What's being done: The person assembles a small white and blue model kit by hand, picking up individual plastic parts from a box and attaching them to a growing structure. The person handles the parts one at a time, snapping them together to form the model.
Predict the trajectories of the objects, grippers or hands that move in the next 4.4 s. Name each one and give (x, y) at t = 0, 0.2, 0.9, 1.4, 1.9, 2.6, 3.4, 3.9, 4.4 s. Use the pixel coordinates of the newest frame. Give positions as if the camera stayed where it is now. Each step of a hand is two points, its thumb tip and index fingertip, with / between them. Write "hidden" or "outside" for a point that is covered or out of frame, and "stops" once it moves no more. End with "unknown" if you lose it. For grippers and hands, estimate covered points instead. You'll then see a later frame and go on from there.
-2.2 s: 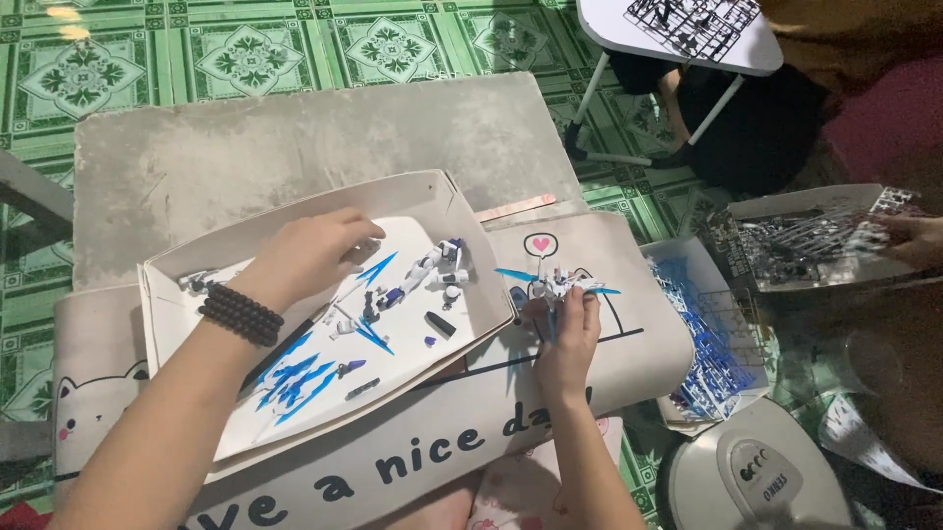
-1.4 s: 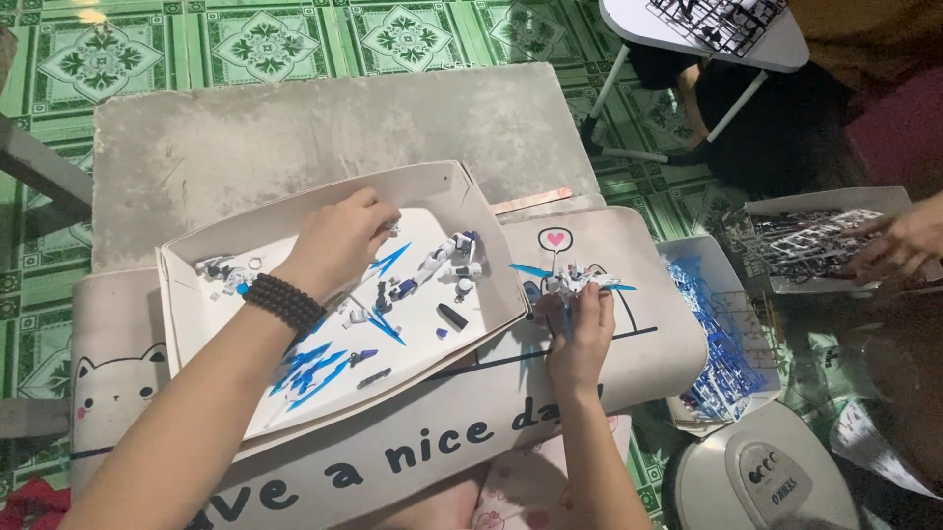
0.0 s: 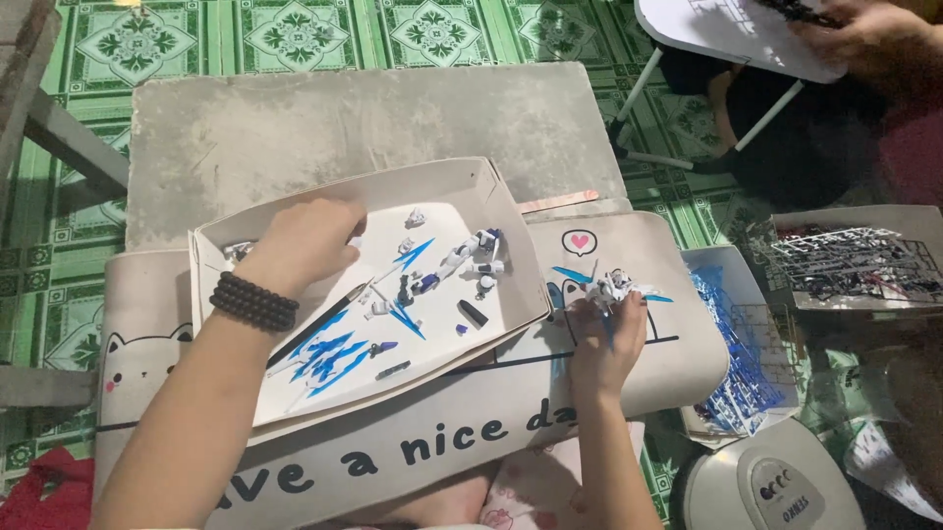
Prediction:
small white plastic armor piece: (414, 219) (414, 219) (414, 219) (406, 210) (395, 197) (395, 223) (393, 219) hidden hidden
left hand: (353, 249)/(358, 236) (356, 248)/(367, 236) (384, 250)/(383, 230) (400, 235)/(413, 229) (389, 190)/(401, 182) (391, 233)/(402, 208) (394, 236)/(363, 157) (404, 275)/(419, 266) (400, 250)/(407, 242)
right hand: (640, 291)/(612, 292) (638, 289)/(612, 294) (635, 299)/(606, 302) (630, 292)/(606, 300) (629, 292)/(607, 303) (618, 292)/(604, 298) (625, 293)/(605, 299) (627, 290)/(599, 301) (639, 292)/(611, 297)

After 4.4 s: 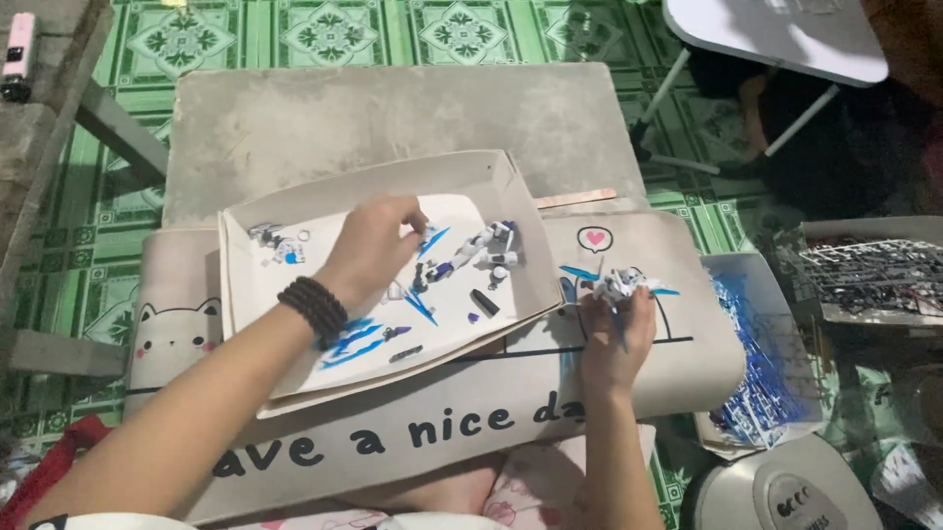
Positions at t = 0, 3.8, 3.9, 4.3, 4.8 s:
white model robot with blue wings: (619, 286) (584, 301) (590, 300) (643, 253) (588, 146)
white cardboard parts box: (387, 275) (387, 275) (387, 275) (426, 289) (434, 293)
right hand: (649, 286)/(622, 291) (582, 303)/(565, 283) (583, 308)/(567, 290) (661, 253)/(640, 264) (613, 137)/(587, 143)

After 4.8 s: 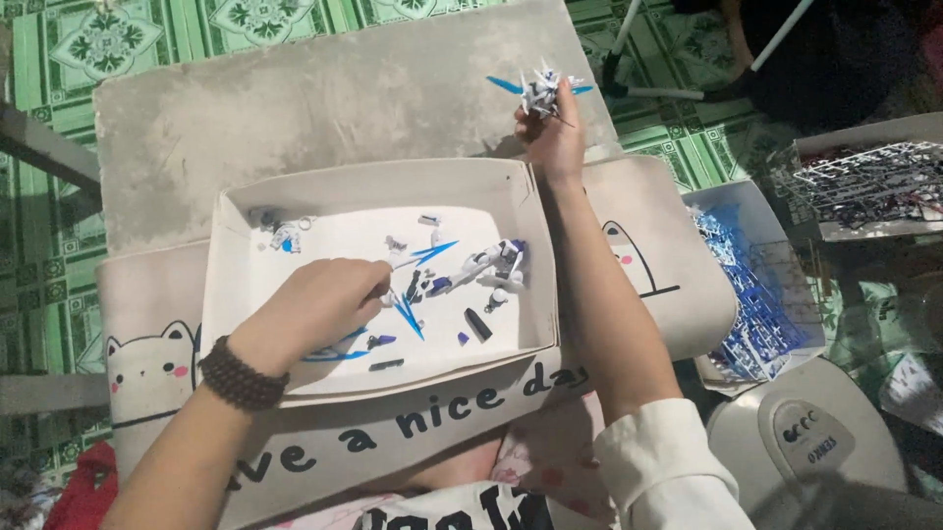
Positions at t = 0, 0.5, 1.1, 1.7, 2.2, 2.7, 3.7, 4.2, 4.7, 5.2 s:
white model robot with blue wings: (541, 91) (535, 88) (530, 96) (526, 95) (519, 93) (520, 96) stops
left hand: (375, 299)/(364, 304) (347, 279)/(334, 288) (370, 273)/(365, 272) (402, 221)/(406, 215) (407, 211)/(426, 207) (402, 233)/(406, 233) (423, 256)/(467, 201) (424, 239)/(449, 211) (434, 224)/(437, 228) (421, 224)/(424, 221)
right hand: (566, 77)/(540, 88) (558, 74)/(536, 89) (549, 81)/(535, 94) (544, 76)/(527, 92) (536, 76)/(526, 97) (535, 83)/(527, 101) (533, 90)/(528, 112) stops

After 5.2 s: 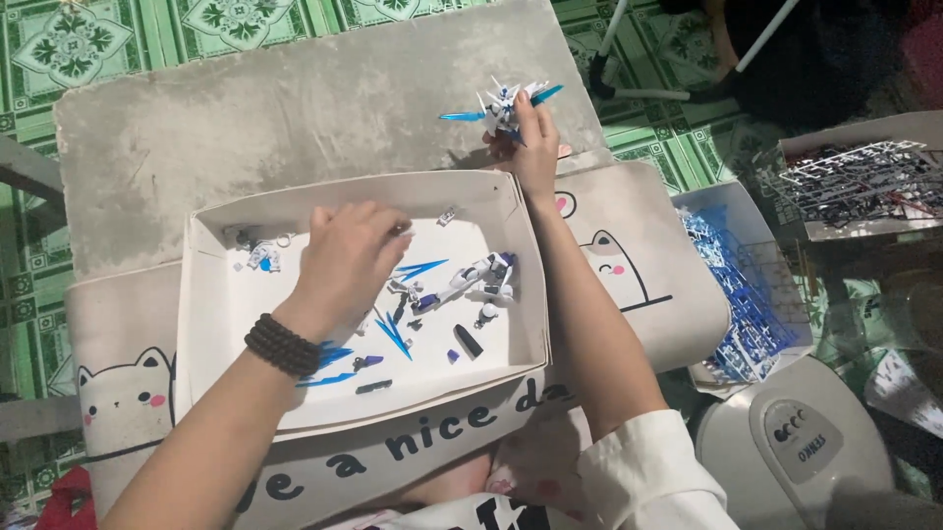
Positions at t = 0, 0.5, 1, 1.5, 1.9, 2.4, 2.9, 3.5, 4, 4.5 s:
left hand: (405, 236)/(408, 232) (404, 241)/(408, 249) (437, 262)/(448, 228) (283, 236)/(310, 226) (230, 279)/(248, 277) (349, 323)/(333, 301) (356, 291)/(352, 292) (454, 228)/(431, 227) (415, 227)/(400, 224) (350, 313)/(350, 302)

